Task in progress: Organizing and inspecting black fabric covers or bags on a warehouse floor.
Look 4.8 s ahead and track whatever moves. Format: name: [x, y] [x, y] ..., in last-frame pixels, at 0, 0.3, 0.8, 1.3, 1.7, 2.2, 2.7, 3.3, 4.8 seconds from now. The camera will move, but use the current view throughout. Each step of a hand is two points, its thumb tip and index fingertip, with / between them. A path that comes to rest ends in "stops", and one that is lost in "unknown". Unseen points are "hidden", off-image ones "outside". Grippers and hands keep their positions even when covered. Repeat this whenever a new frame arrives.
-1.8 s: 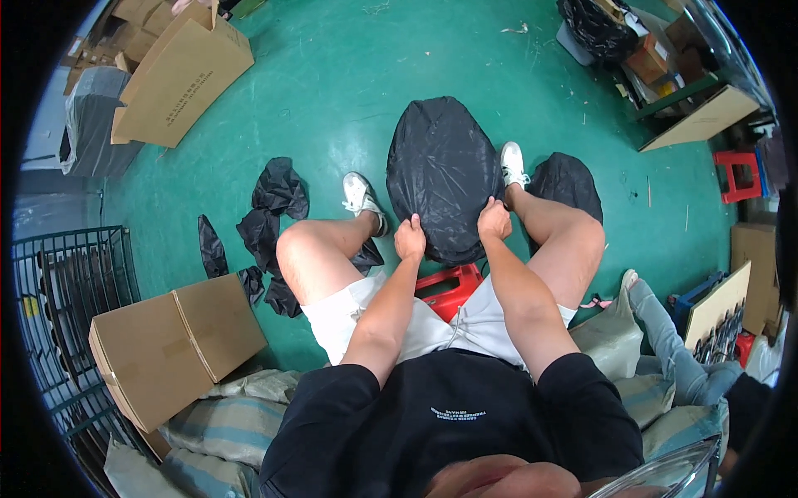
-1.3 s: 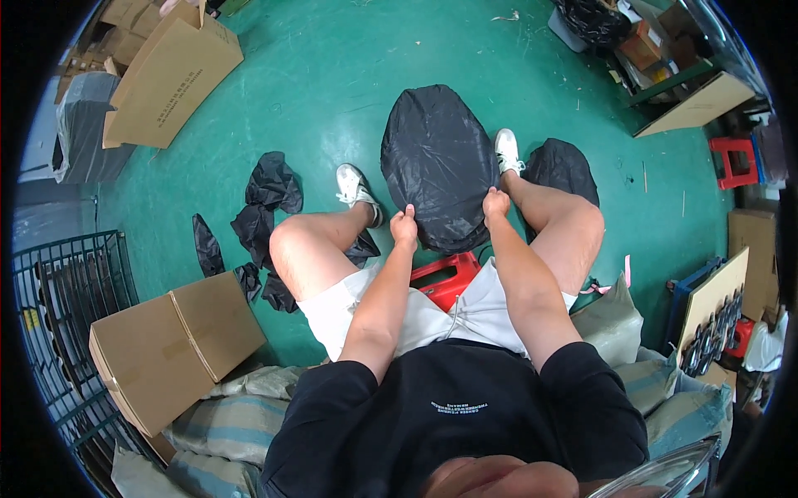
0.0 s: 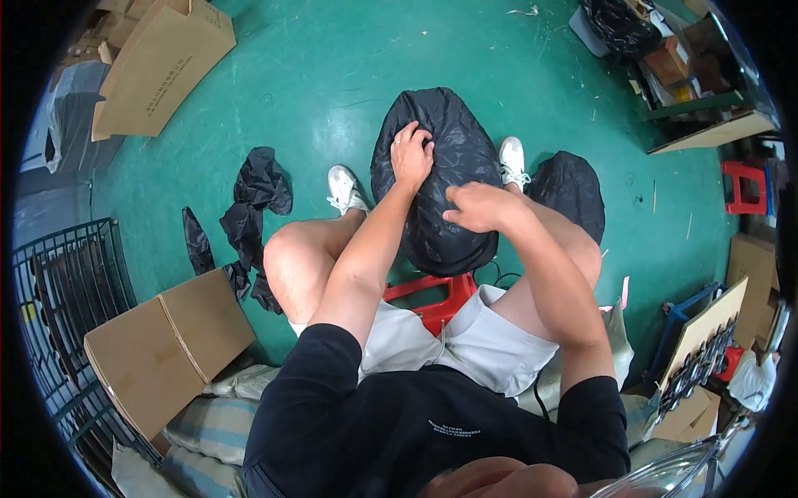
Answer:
black fabric cover: [441, 168] [438, 186] [441, 180] [437, 188] stops
left hand: [432, 145]/[427, 134] [429, 147]/[420, 136] [424, 140]/[421, 137] [449, 119]/[442, 118] [436, 114]/[427, 113] [431, 109]/[417, 111] [430, 116]/[412, 114] [430, 114]/[411, 113] [349, 273]/[338, 280]
right hand: [448, 212]/[457, 200] [442, 180]/[448, 164] [464, 161]/[469, 144] [473, 122]/[483, 119] [438, 99]/[437, 110] [430, 112]/[433, 114] [440, 105]/[440, 109] [478, 66]/[474, 90] [479, 155]/[475, 137]

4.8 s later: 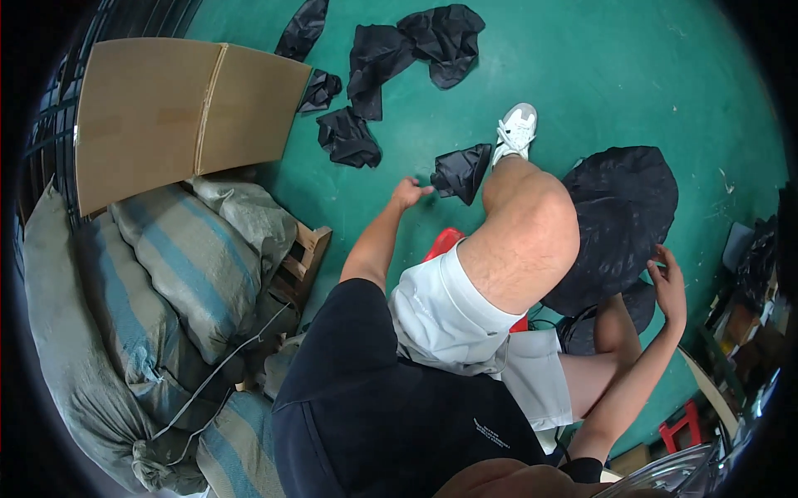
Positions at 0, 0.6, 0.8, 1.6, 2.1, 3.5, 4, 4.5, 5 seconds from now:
black fabric cover: [461, 172] [473, 162] [454, 107] [689, 209] [701, 214] [695, 230] [687, 249] [677, 235] [688, 245]
left hand: [430, 190]/[410, 182] [456, 158]/[457, 161] [429, 95]/[429, 102] [681, 161]/[683, 171] [721, 219]/[716, 210] [700, 224]/[703, 210] [703, 202]/[712, 200] [713, 205]/[693, 221] [715, 174]/[703, 202]
right hand: [650, 262]/[656, 244] [646, 268]/[654, 250] [642, 251]/[651, 229] [682, 215]/[693, 207] [694, 207]/[689, 201] [695, 232]/[703, 225] [692, 237]/[698, 229] [683, 227]/[689, 219] [679, 257]/[680, 241]

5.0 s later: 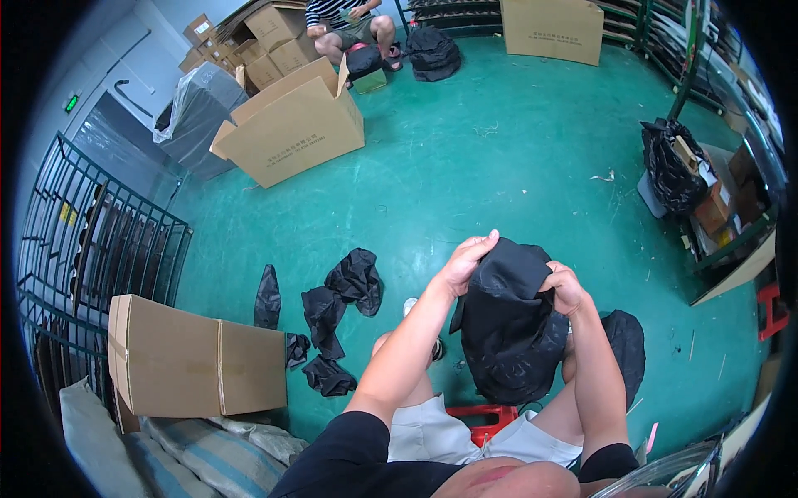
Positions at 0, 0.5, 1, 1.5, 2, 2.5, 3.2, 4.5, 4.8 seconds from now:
black fabric cover: [509, 284] [503, 286] [505, 281] [504, 269] [509, 268] [526, 280] [534, 261] [532, 289] [528, 279]
left hand: [492, 230]/[506, 250] [491, 231]/[500, 251] [484, 223]/[493, 242] [465, 215]/[477, 232] [456, 211]/[469, 228] [487, 248]/[503, 239] [461, 218]/[480, 223] [491, 272]/[516, 251] [475, 239]/[493, 234]
right hand: [541, 288]/[531, 281] [528, 288]/[517, 282] [534, 278]/[526, 273] [549, 257]/[544, 255] [565, 258]/[554, 251] [588, 243]/[576, 238] [607, 237]/[589, 232] [586, 250]/[573, 240] [600, 264]/[570, 245]

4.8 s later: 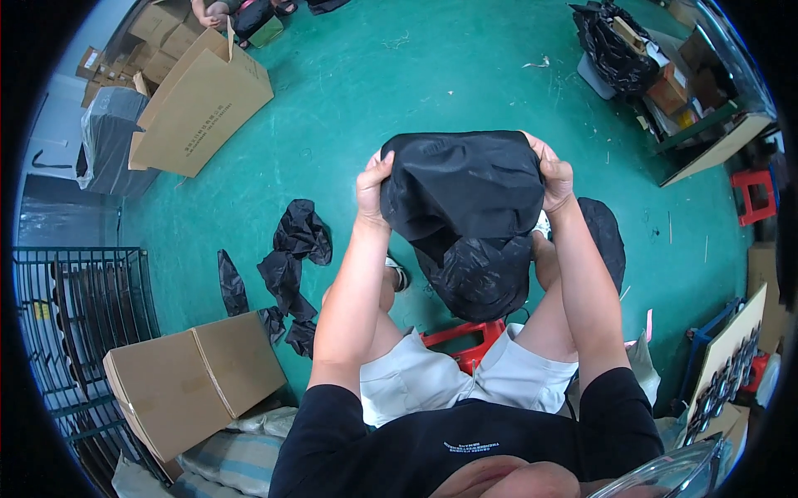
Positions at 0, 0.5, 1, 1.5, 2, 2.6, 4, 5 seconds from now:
black fabric cover: [463, 187] [465, 146] [468, 132] [490, 143] [477, 142] [462, 156] [454, 161] [451, 148]
left hand: [387, 157]/[407, 146] [368, 151]/[394, 130] [346, 148]/[391, 114] [414, 160]/[405, 127] [402, 151]/[390, 112] [393, 143]/[378, 118] [370, 132]/[374, 115] [377, 132]/[374, 119]
right hand: [548, 154]/[506, 138] [559, 132]/[531, 104] [595, 121]/[544, 96] [582, 123]/[548, 108] [593, 118]/[552, 98] [538, 119]/[516, 117] [511, 137]/[512, 106] [517, 125]/[516, 107]

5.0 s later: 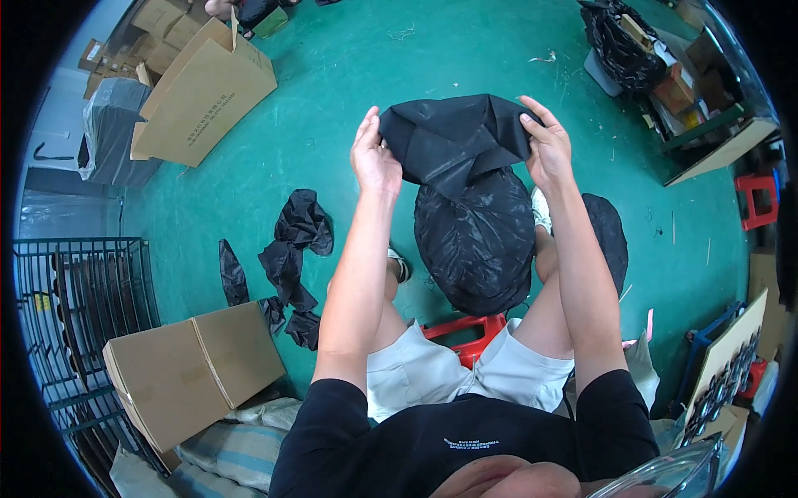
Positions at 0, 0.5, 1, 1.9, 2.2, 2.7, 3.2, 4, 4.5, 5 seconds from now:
black fabric cover: [454, 139] [468, 141] [468, 141] [463, 146] [448, 87] [458, 160] [464, 197] [467, 211] [475, 219] [476, 219]
left hand: [379, 122]/[376, 109] [402, 123]/[400, 112] [404, 123]/[408, 118] [399, 120]/[402, 114] [375, 55]/[377, 53] [409, 172]/[414, 165] [431, 237]/[434, 233] [454, 257]/[449, 251] [453, 262]/[446, 259] [452, 262]/[449, 271]
right hand: [521, 118]/[520, 100] [530, 116]/[530, 97] [528, 110]/[527, 102] [514, 103]/[512, 98] [501, 28]/[500, 29] [512, 156]/[507, 155] [521, 221]/[518, 216] [523, 232]/[528, 233] [519, 244]/[520, 246] [517, 250]/[517, 254]

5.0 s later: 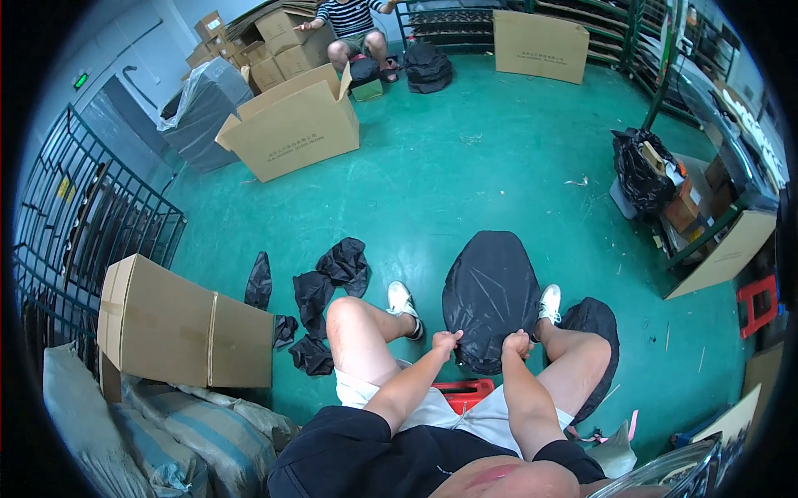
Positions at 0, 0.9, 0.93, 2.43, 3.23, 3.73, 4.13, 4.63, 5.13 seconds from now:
black fabric cover: [345, 265] [345, 265] [345, 265] [345, 265] [345, 265] [345, 265] [345, 265] [373, 235] [478, 205]
left hand: [462, 331]/[457, 339] [456, 308]/[445, 303] [465, 300]/[452, 292] [507, 389]/[508, 343] [502, 307]/[494, 298] [362, 266]/[362, 263] [370, 292]/[364, 287] [373, 224]/[373, 233] [460, 209]/[474, 211]
right hand: [519, 331]/[518, 336] [520, 336]/[519, 341] [521, 336]/[520, 342] [594, 294]/[602, 302] [580, 303]/[582, 308] [597, 314]/[595, 319] [587, 300]/[586, 305] [548, 287]/[548, 288] [483, 235]/[509, 196]

